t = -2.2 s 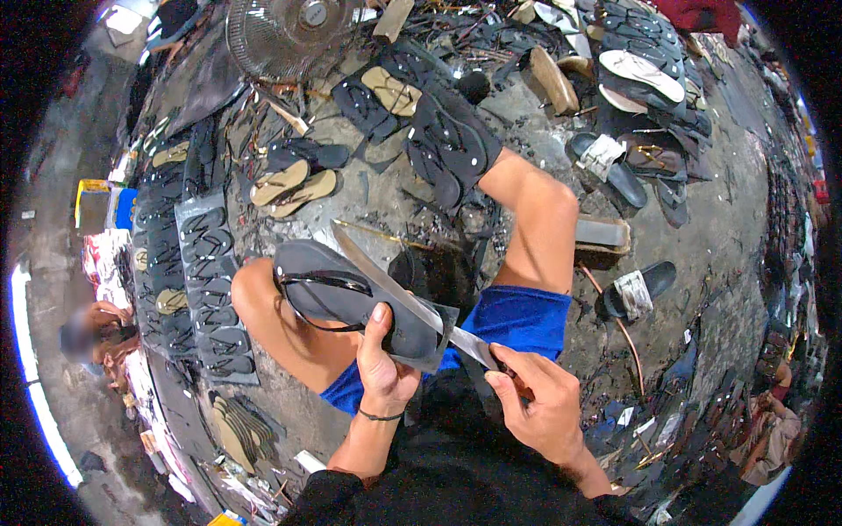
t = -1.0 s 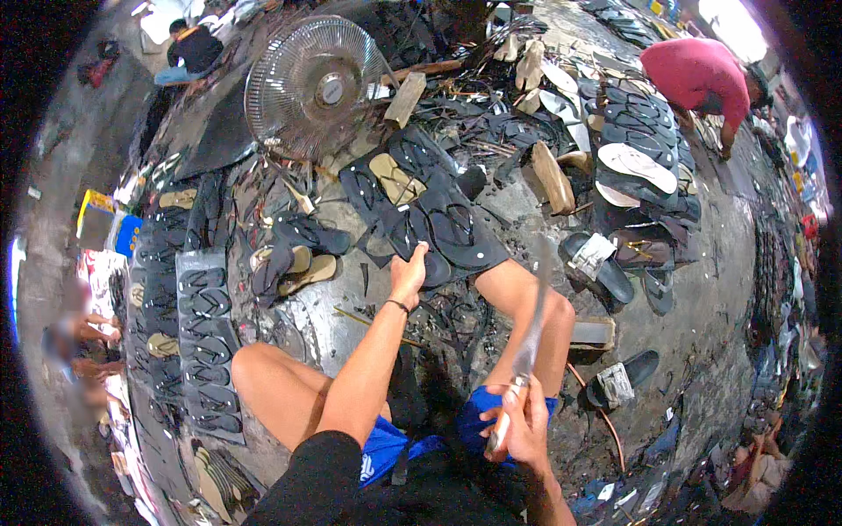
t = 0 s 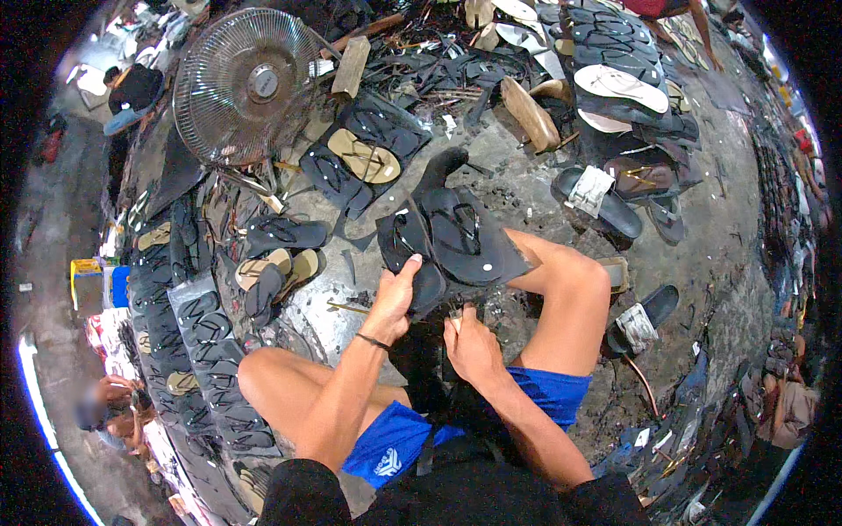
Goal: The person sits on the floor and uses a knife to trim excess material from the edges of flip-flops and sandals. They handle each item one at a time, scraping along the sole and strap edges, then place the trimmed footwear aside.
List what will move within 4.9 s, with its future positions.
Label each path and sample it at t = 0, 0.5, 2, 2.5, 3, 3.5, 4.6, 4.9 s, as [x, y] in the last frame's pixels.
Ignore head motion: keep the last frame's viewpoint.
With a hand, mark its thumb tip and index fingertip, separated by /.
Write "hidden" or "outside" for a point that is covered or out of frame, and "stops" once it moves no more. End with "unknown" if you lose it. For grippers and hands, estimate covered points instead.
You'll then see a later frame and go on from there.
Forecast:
long knife: [443, 279] hidden [552, 288] [590, 261] [450, 414] [387, 399] [358, 294] [396, 395]
black flip-flop with rectangular sticker: [408, 256] [423, 257] hidden [349, 342] [358, 398] [368, 425] [384, 438] [380, 437]
black flip-flop with round sticker: [463, 237] [475, 227] [422, 286] stops
left hand: [417, 257]/[428, 264] [429, 256]/[440, 262] [351, 374]/[358, 356] [368, 376]/[376, 373] [362, 422]/[394, 417] [381, 449]/[401, 440] [414, 468]/[402, 444] [337, 420]/[330, 402]
right hand: [449, 323]/[465, 316] [459, 298]/[460, 286] [555, 312]/[553, 316] [577, 321]/[589, 299] [521, 462]/[522, 436] [452, 430]/[447, 409] [405, 370]/[412, 344] [410, 433]/[414, 391]

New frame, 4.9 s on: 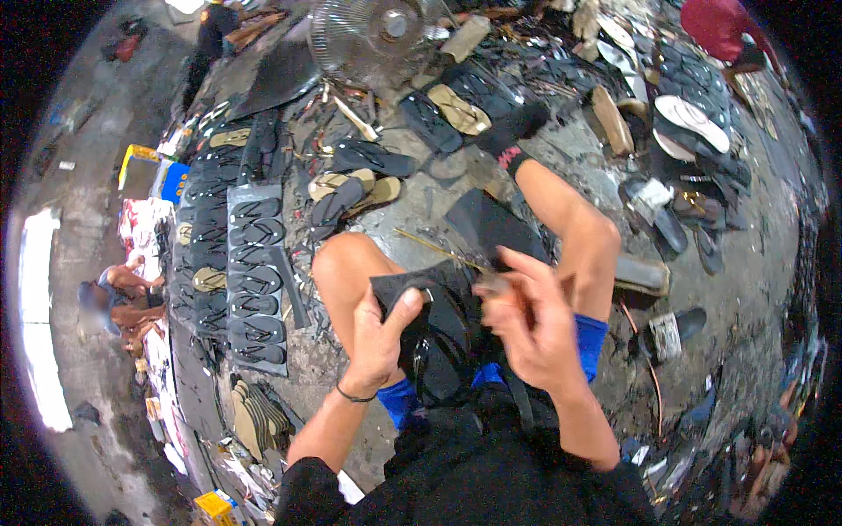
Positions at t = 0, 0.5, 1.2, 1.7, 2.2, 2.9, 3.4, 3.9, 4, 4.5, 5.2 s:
long knife: [484, 274] [442, 360] [499, 269] [486, 197] [487, 324] [445, 342] [408, 307] [404, 225] [427, 226] [450, 356] [436, 342]
black flip-flop with rectangular sticker: [437, 335] [401, 371] [421, 335] [426, 255] [421, 320] [395, 322] [406, 338] [418, 363] [440, 369] [393, 389] [428, 396]
left hand: [406, 299]/[400, 286] [375, 308]/[371, 296] [461, 289]/[446, 258] [422, 262]/[456, 250] [439, 324]/[444, 313] [395, 335]/[420, 326] [410, 361]/[414, 346] [435, 388]/[427, 366] [442, 380]/[440, 362] [366, 329]/[385, 323] [441, 382]/[449, 353]
right hand: [486, 314]/[499, 276] [502, 407]/[510, 385] [519, 295]/[493, 269] [527, 326]/[532, 289] [541, 391]/[548, 373] [508, 392]/[510, 374] [461, 349]/[463, 331] [426, 271]/[431, 279] [434, 296]/[441, 303] [523, 406]/[518, 384] [529, 376]/[527, 351]

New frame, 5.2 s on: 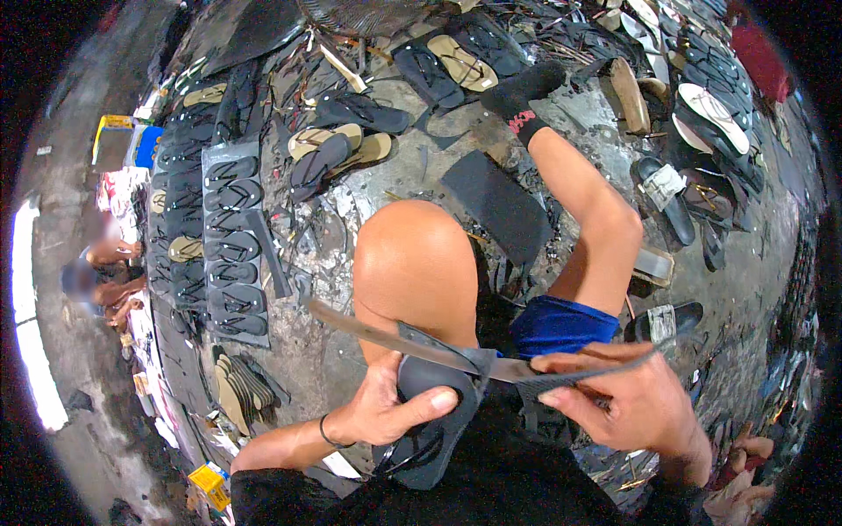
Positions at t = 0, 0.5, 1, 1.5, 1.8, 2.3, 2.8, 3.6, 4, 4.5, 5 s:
long knife: [441, 355] [450, 194] [486, 333] [442, 348] [421, 364] [455, 178] [495, 119] [580, 198] [587, 207] [521, 276] [494, 325]
black flip-flop with rectangular sticker: [428, 408] [410, 305] [392, 297] [380, 312] [368, 327] [276, 182] [315, 181] stops
black flip-flop with round sticker: [497, 204] [497, 204] [497, 204] [497, 204] [497, 204] [492, 186] [455, 209] [433, 229] [386, 216] [389, 232] [403, 274]
left hand: [445, 398]/[452, 358] [462, 411]/[416, 351] [392, 291]/[420, 276] [369, 324]/[401, 312] [364, 345]/[386, 335] [267, 216]/[279, 202] [471, 258]/[420, 227] [472, 284]/[427, 244] [440, 268]/[387, 230] [383, 248]/[384, 233] [396, 304]/[401, 284]
right hand: [547, 402]/[545, 369] [545, 353]/[518, 296] [541, 401]/[550, 379] [514, 416]/[522, 396] [498, 418]/[500, 395] [471, 228]/[491, 203] [493, 209]/[497, 199] [524, 296]/[539, 284] [537, 277]/[548, 269] [562, 361]/[575, 341] [545, 399]/[557, 378]

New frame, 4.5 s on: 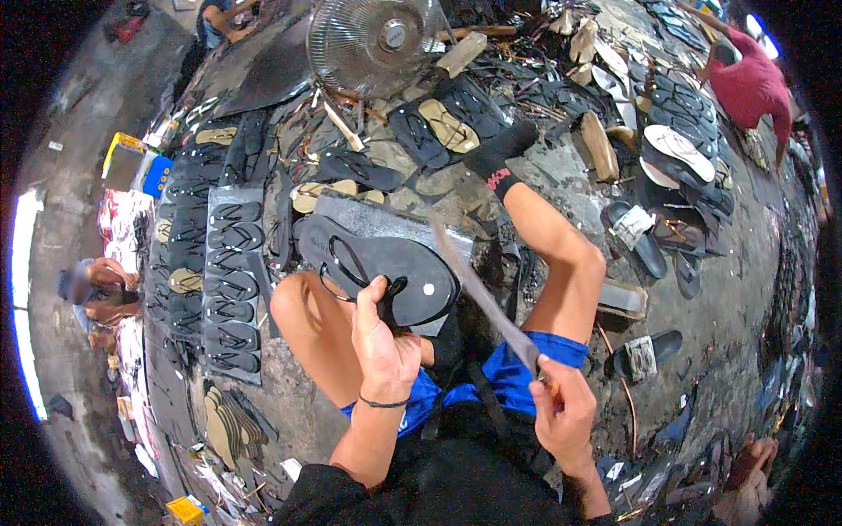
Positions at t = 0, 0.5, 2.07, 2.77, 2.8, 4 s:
long knife: [493, 309] [471, 353] hidden [426, 376] [426, 377] [566, 245]
black flip-flop with round sticker: [382, 270] [392, 307] [391, 356] [371, 399] [372, 398] [392, 250]
left hand: [376, 282]/[377, 271] [385, 332]/[390, 317] [388, 388]/[395, 373] [335, 315]/[359, 315] [338, 318]/[359, 317] [407, 287]/[401, 269]
right hand: [534, 381]/[544, 362] [521, 417]/[531, 397] [390, 290]/[404, 265] [481, 418]/[484, 395] [481, 417]/[484, 395] [586, 319]/[588, 295]

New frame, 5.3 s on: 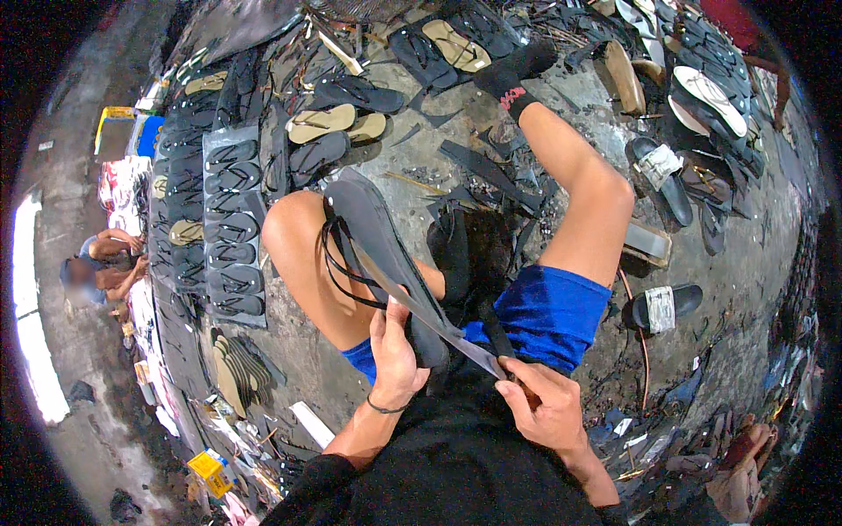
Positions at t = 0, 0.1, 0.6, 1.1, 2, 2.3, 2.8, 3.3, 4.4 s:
long knife: [441, 329] [435, 319] [386, 232] [391, 160] [411, 281] [402, 258] hidden hidden [686, 270]
black flip-flop with round sticker: [382, 263] [382, 266] [385, 271] [408, 296] [401, 344] [404, 348] [348, 226] [339, 191] [266, 156]
left hand: [387, 295]/[412, 290] [388, 294]/[411, 288] [389, 292]/[421, 305] [404, 303]/[403, 274] [363, 270]/[366, 248] [384, 286]/[384, 257] [354, 251]/[366, 227] [397, 222]/[393, 201] [340, 167]/[364, 146]
right hand: [503, 387]/[509, 364] [495, 374]/[503, 352] [443, 289]/[448, 269] [417, 264]/[429, 248] [504, 343]/[511, 310] [504, 317]/[512, 278] [462, 258]/[473, 251] [619, 256]/[627, 230] [672, 283]/[679, 271]

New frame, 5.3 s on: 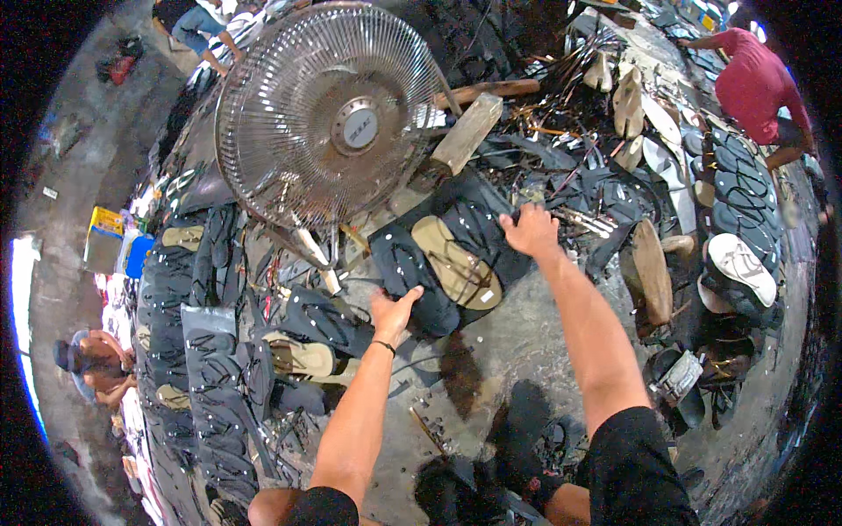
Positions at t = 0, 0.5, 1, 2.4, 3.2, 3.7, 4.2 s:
long knife: hidden hidden hidden [616, 454] [590, 493] outside [513, 508]
rubber sheet with one tan and two black flip-flops: [454, 260] [485, 383] [520, 381] [518, 386] [569, 449] [563, 482] [558, 487]
left hand: [421, 290]/[396, 286] [391, 406]/[398, 379] [490, 383]/[470, 352] [470, 410]/[468, 401] [510, 442]/[513, 432] [505, 471]/[504, 462] [486, 491]/[490, 483]
right hand: [503, 220]/[524, 212] [554, 316]/[532, 326] [543, 380]/[562, 353] [607, 472]/[600, 472] outside/[587, 517] outside outside

